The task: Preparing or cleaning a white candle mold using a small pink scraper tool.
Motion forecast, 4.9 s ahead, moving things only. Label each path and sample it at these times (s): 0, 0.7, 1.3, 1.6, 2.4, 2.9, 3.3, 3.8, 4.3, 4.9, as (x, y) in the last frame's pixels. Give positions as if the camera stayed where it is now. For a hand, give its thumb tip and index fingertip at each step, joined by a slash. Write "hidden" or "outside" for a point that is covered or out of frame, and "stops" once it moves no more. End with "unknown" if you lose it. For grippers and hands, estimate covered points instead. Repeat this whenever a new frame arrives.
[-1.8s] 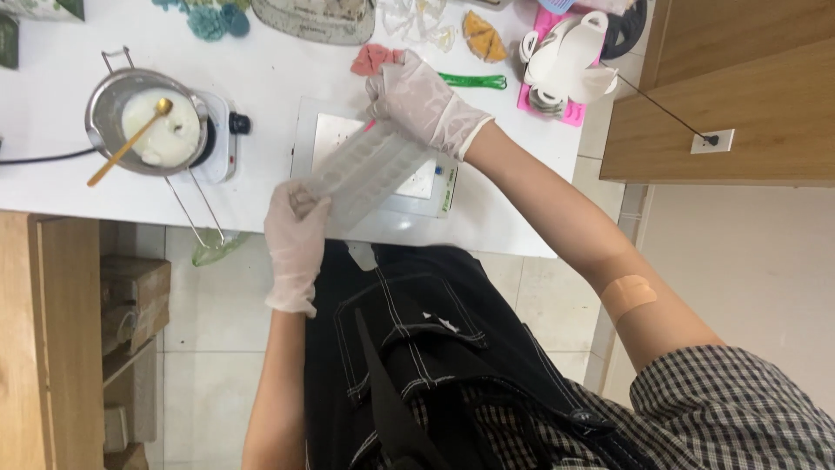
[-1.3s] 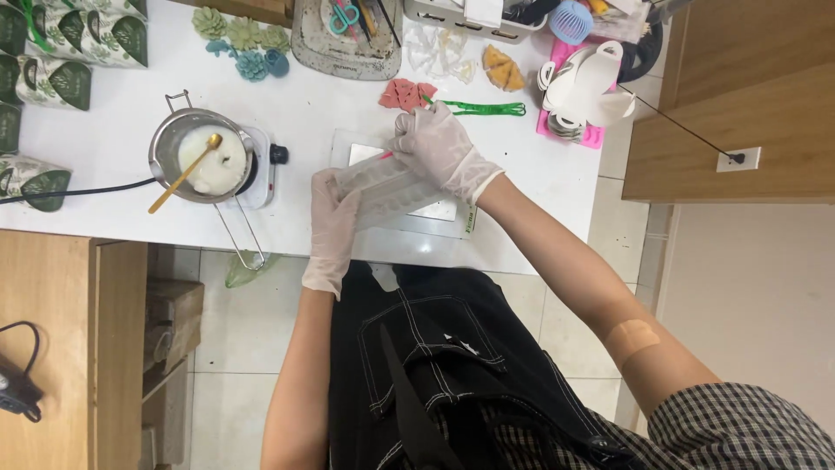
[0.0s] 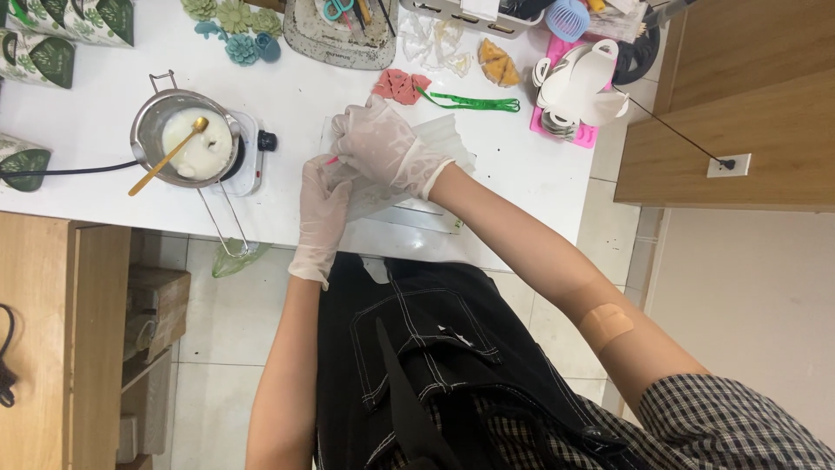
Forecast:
translucent white silicone candle mold: (398, 167) (383, 169) (439, 138) (439, 138) (439, 138) (439, 138) (439, 138) (439, 138) (439, 138) (389, 165)
small pink scraper tool: (334, 161) (353, 127) (304, 128) (276, 143) (267, 169) (280, 158) (279, 158) (315, 155) (358, 151) (439, 130)
left hand: (347, 187)/(337, 157) (336, 172)/(327, 156) (225, 110)/(226, 117) (168, 158)/(157, 150) (283, 226)/(303, 222) (271, 190)/(311, 203) (270, 182)/(303, 202) (271, 187)/(302, 186) (229, 193)/(217, 191) (342, 172)/(339, 152)
right hand: (346, 162)/(342, 156) (362, 132)/(356, 127) (314, 136)/(310, 135) (291, 160)/(280, 140) (276, 184)/(282, 174) (288, 163)/(294, 163) (286, 157)/(299, 170) (277, 184)/(298, 161) (365, 161)/(364, 152) (445, 144)/(443, 129)

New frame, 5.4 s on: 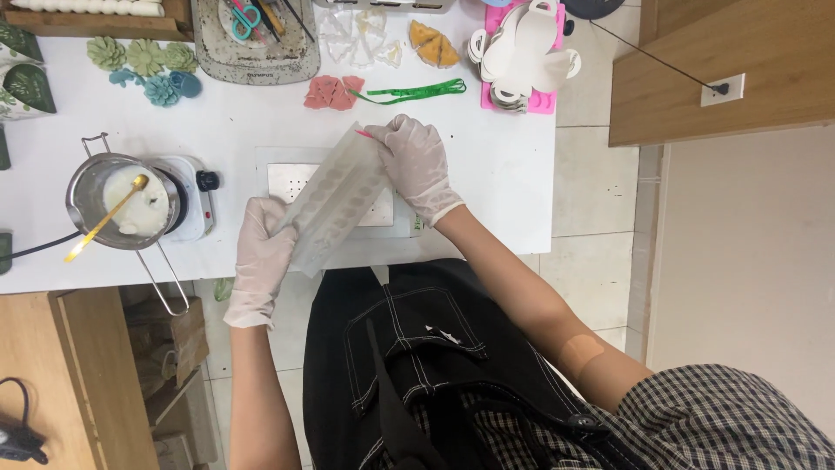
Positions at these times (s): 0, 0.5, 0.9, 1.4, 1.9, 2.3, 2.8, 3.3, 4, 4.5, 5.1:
translucent white silicone candle mold: (334, 200) (345, 192) (340, 185) (332, 182) (323, 169) (327, 166) (329, 164) (339, 175) (345, 165) (333, 185) (344, 192)
small pink scraper tool: (364, 133) (369, 130) (358, 126) (342, 128) (326, 130) (312, 131) hidden hidden hidden (308, 156) (317, 158)
left hand: (290, 230)/(284, 217) (306, 219)/(313, 183) (314, 211)/(312, 180) (349, 100)/(352, 120) (321, 89)/(335, 95) (315, 87)/(332, 85) (312, 85)/(327, 81) (322, 92)/(332, 86) (323, 91)/(338, 84) (300, 159)/(274, 135) (311, 211)/(305, 183)
right hand: (379, 148)/(367, 131) (380, 141)/(375, 135) (369, 138)/(362, 127) (355, 131)/(347, 116) (340, 114)/(329, 94) (328, 141)/(320, 130) (329, 128)/(324, 117) (334, 145)/(327, 135) (336, 174)/(324, 166) (327, 154)/(318, 149) (333, 149)/(321, 143)

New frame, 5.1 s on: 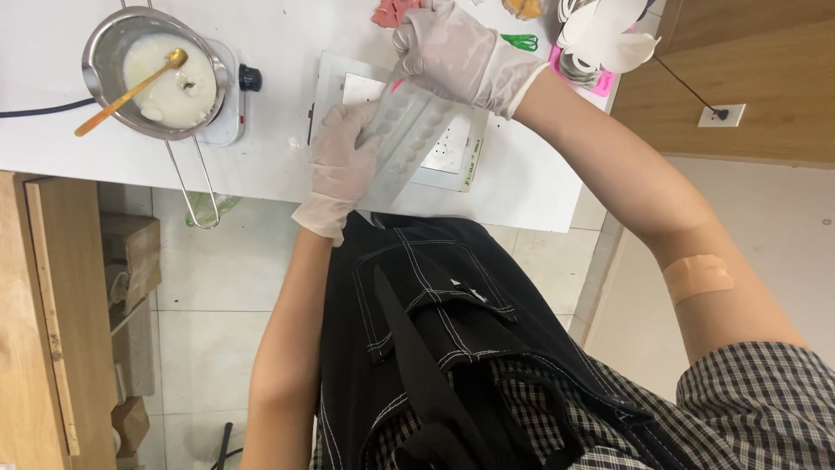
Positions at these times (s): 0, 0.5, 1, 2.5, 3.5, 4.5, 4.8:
translucent white silicone candle mold: (407, 131) (412, 133) (423, 135) (448, 97) (448, 97) (448, 97) (437, 110)
small pink scraper tool: (397, 85) (400, 89) (401, 94) (275, 41) hidden (329, 61) (463, 31)
left hand: (375, 140)/(377, 108) (379, 138)/(385, 102) (384, 139)/(390, 105) (262, 133)/(217, 112) (274, 129)/(280, 105) (213, 149)/(181, 136) (368, 148)/(334, 105)
right hand: (417, 79)/(406, 70) (417, 81)/(412, 68) (413, 82)/(415, 65) (297, 50)/(277, 38) (270, 121)/(260, 84) (359, 92)/(345, 54) (480, 53)/(475, 25)

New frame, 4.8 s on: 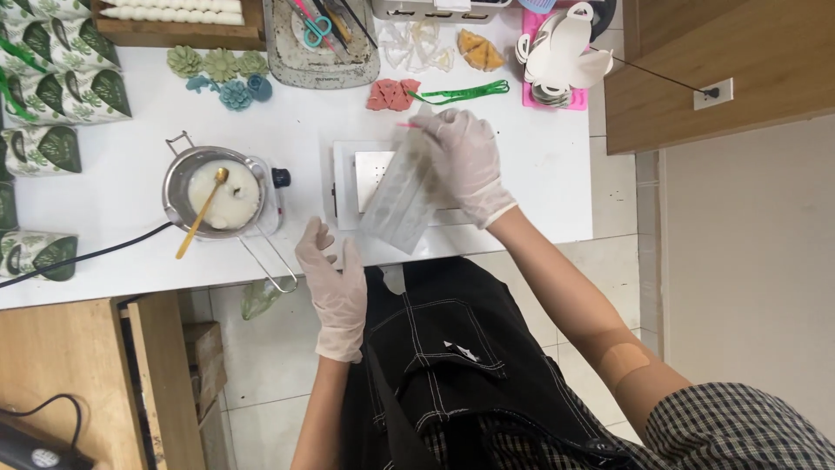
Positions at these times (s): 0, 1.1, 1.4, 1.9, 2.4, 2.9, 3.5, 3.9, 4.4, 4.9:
translucent white silicone candle mold: (410, 183) (392, 198) (393, 196) (397, 192) (389, 192) (396, 193) (394, 190) (393, 180) (397, 176) (406, 168)
small pink scraper tool: (407, 125) (397, 149) (386, 168) (399, 165) (403, 158) (413, 144) (383, 176) (391, 154) (375, 170) (366, 183)
left hand: (353, 245)/(315, 220) (375, 253)/(338, 225) (374, 245)/(339, 217) (372, 243)/(345, 215) (371, 244)/(341, 215) (372, 243)/(343, 213) (366, 232)/(342, 201) (366, 219)/(360, 206) (370, 216)/(358, 191) (371, 214)/(363, 193)
right hand: (427, 137)/(415, 118) (410, 137)/(403, 140) (402, 154)/(393, 160) (425, 162)/(406, 160) (432, 158)/(406, 151) (437, 138)/(417, 135) (399, 166)/(389, 169) (416, 148)/(399, 147) (388, 160)/(383, 148) (382, 175)/(376, 173)

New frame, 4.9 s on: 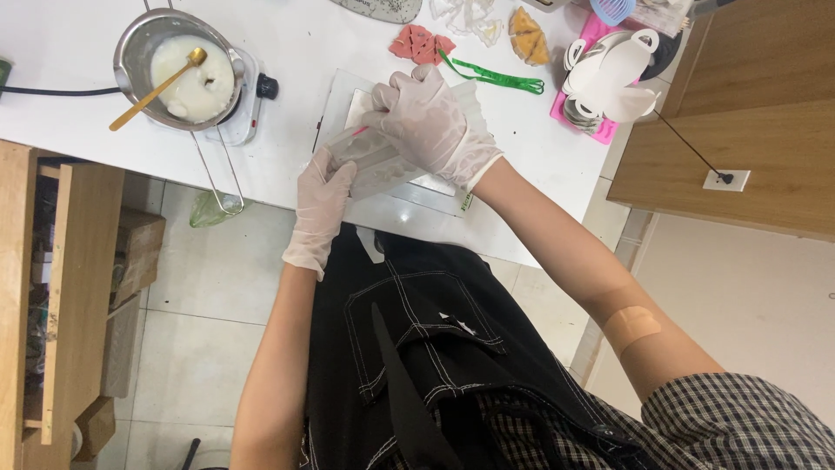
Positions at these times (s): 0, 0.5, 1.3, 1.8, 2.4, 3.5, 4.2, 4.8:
translucent white silicone candle mold: (407, 141) (404, 144) (389, 149) (403, 155) (391, 160) (381, 140) (410, 99) (415, 80)
small pink scraper tool: (360, 131) (345, 144) (387, 111) (449, 96) (407, 106) (409, 86) (380, 102) (389, 88)
left hand: (353, 167)/(354, 143) (352, 166)/(352, 151) (354, 167)/(351, 146) (354, 181)/(344, 170) (350, 189)/(343, 174) (347, 170)/(341, 152) (347, 93)/(376, 92) (357, 89)/(381, 78)
right hand: (380, 129)/(374, 125) (368, 146)/(350, 140) (405, 116)/(394, 106) (459, 107)/(458, 96) (421, 113)/(420, 105) (418, 98)/(418, 91) (389, 115)/(388, 104) (391, 96)/(392, 85)

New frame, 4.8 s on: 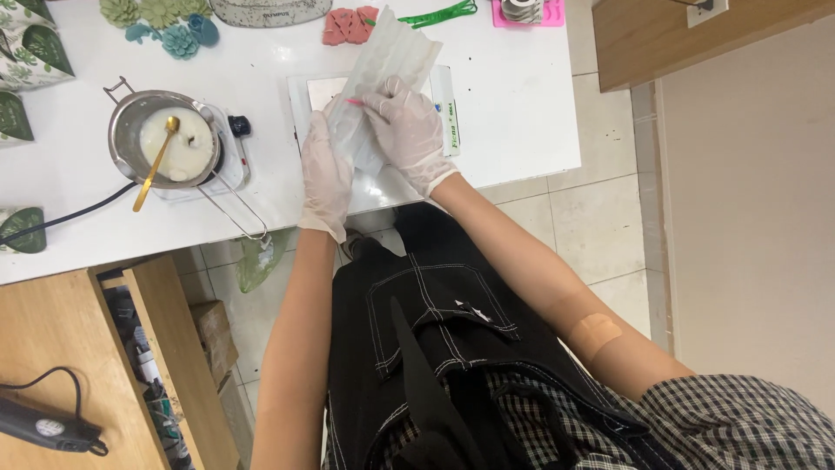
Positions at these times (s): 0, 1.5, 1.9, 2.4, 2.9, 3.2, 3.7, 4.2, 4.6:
translucent white silicone candle mold: (378, 89) (384, 84) (388, 89) (373, 113) (381, 101) stops
small pink scraper tool: (356, 102) (338, 138) (340, 147) (337, 140) (259, 149) (237, 201) (228, 178) (228, 166) (220, 155)
left hand: (328, 122)/(344, 97) (303, 112)/(348, 90) (306, 117)/(348, 98) (297, 138)/(336, 116) (255, 236)/(227, 226) (242, 242)/(277, 212) (292, 210)/(308, 184) (285, 199)/(303, 179) (257, 191)/(298, 166)
right hand: (362, 109)/(358, 97) (356, 147)/(343, 130) (361, 147)/(349, 139) (348, 142)/(330, 140) (283, 153)/(257, 149) (259, 209)/(240, 197) (248, 185)/(234, 169) (244, 176)/(243, 162) (235, 163)/(232, 150)

